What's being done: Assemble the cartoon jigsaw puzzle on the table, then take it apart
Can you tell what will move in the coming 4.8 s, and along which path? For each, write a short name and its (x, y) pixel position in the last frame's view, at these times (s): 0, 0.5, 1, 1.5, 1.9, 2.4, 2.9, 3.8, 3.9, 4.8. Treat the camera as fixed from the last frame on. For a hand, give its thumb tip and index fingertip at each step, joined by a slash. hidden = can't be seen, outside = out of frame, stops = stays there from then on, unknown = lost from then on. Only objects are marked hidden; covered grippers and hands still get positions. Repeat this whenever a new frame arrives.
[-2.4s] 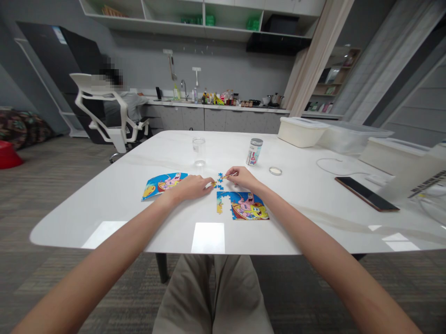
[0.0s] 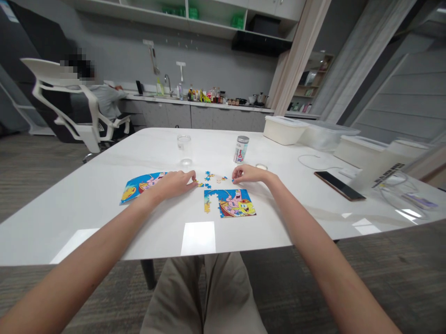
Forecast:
blue patterned jigsaw piece: (234, 181) (219, 189) (214, 197) (216, 195) (220, 177) (229, 177) (228, 176) hidden hidden hidden
left hand: (197, 183)/(192, 181) (192, 183)/(191, 182) (195, 184)/(194, 181) (191, 184)/(192, 183) (189, 184)/(192, 181) (189, 187)/(197, 185) (196, 187)/(190, 189) (193, 191)/(195, 188) (189, 190)/(196, 190) (192, 187)/(196, 184)
right hand: (235, 184)/(233, 181) (222, 191)/(217, 188) (215, 197)/(215, 197) (216, 195)/(217, 195) (221, 179)/(222, 180) (233, 177)/(231, 178) (231, 176)/(230, 177) (228, 175)/(227, 177) (222, 178)/(221, 177) (222, 179)/(216, 180)

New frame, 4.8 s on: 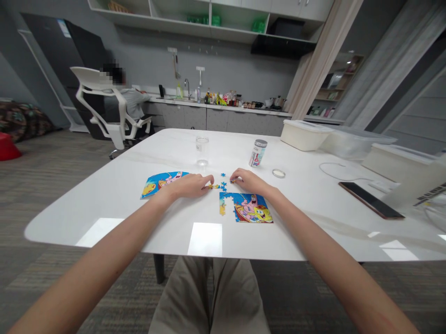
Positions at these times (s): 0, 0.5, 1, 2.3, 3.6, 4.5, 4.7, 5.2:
right hand: (237, 181)/(230, 182) (235, 181)/(230, 180) (235, 184)/(233, 183) (230, 186)/(226, 185) (233, 185)/(231, 184) (233, 185)/(230, 184) (235, 179)/(233, 179) (249, 175)/(246, 177)

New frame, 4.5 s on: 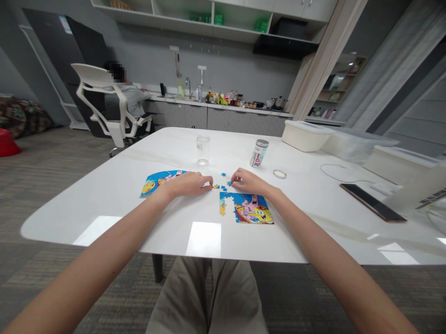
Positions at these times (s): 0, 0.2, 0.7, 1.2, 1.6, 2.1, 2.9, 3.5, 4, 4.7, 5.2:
small blue jigsaw piece: (224, 188) (224, 188) (224, 188) (224, 188) (224, 186) (225, 186) (227, 192) (227, 196) (226, 195) (235, 176) (249, 174)
left hand: (210, 188)/(210, 187) (209, 187)/(209, 183) (206, 187)/(205, 187) (209, 187)/(213, 184) (210, 188)/(214, 185) (209, 188)/(213, 185) (217, 195)/(219, 194) (219, 204)/(221, 205) (217, 203)/(222, 205) (218, 204)/(222, 204) (208, 182)/(208, 181)
right hand: (233, 185)/(231, 184) (235, 179)/(234, 179) (250, 175)/(247, 177) (232, 183)/(229, 181) (228, 187)/(223, 186) (229, 187)/(227, 187) (228, 193)/(226, 191) (228, 194)/(226, 196) (227, 194)/(224, 195) (237, 172)/(235, 174) (253, 172)/(251, 172)

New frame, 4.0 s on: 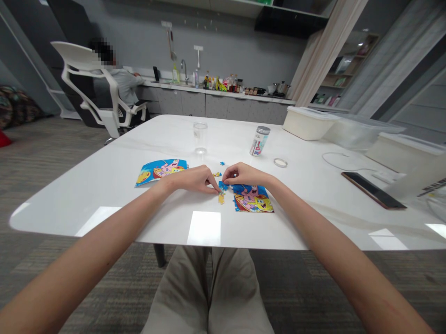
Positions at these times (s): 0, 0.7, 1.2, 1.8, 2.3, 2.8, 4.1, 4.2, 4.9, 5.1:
small blue jigsaw piece: (222, 163) (222, 163) (222, 163) (222, 163) (222, 163) (228, 166) (225, 185) stops
small blue jigsaw piece: (224, 185) (234, 165) (249, 163) hidden hidden hidden (251, 165) stops
left hand: (216, 193)/(220, 194) (217, 193)/(221, 194) (206, 172)/(206, 170) (208, 176)/(211, 175) (208, 176)/(205, 176) (208, 176)/(206, 176) (214, 191)/(218, 190) (215, 195)/(221, 193) stops
right hand: (226, 183)/(223, 185) (236, 161)/(234, 163) (253, 161)/(250, 162) (240, 167)/(236, 168) (237, 164)/(231, 163) (231, 170)/(226, 168) (227, 187)/(224, 187) stops

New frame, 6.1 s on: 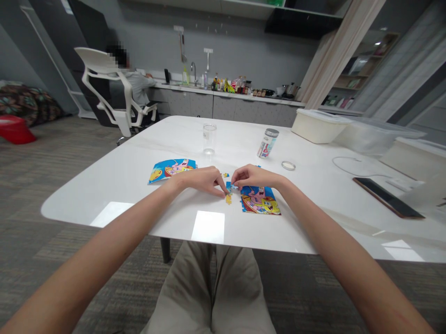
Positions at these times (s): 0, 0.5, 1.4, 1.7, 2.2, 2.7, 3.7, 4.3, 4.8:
right hand: (236, 188)/(234, 187) (236, 188)/(233, 189) (234, 187)/(231, 188) (233, 187)/(231, 188) (233, 188)/(230, 190) (235, 188)/(232, 188) (237, 190)/(232, 189) (238, 192)/(233, 198) (247, 176)/(241, 178)

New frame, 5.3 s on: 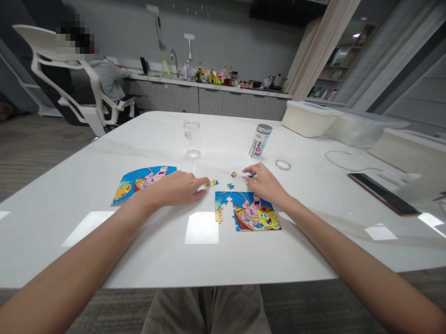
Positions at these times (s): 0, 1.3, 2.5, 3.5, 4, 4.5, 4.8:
right hand: (248, 178)/(242, 173) (244, 180)/(243, 177) (258, 176)/(252, 173) (256, 175)/(250, 172) (259, 177)/(252, 172) (255, 176)/(254, 176) (255, 176)/(253, 173)

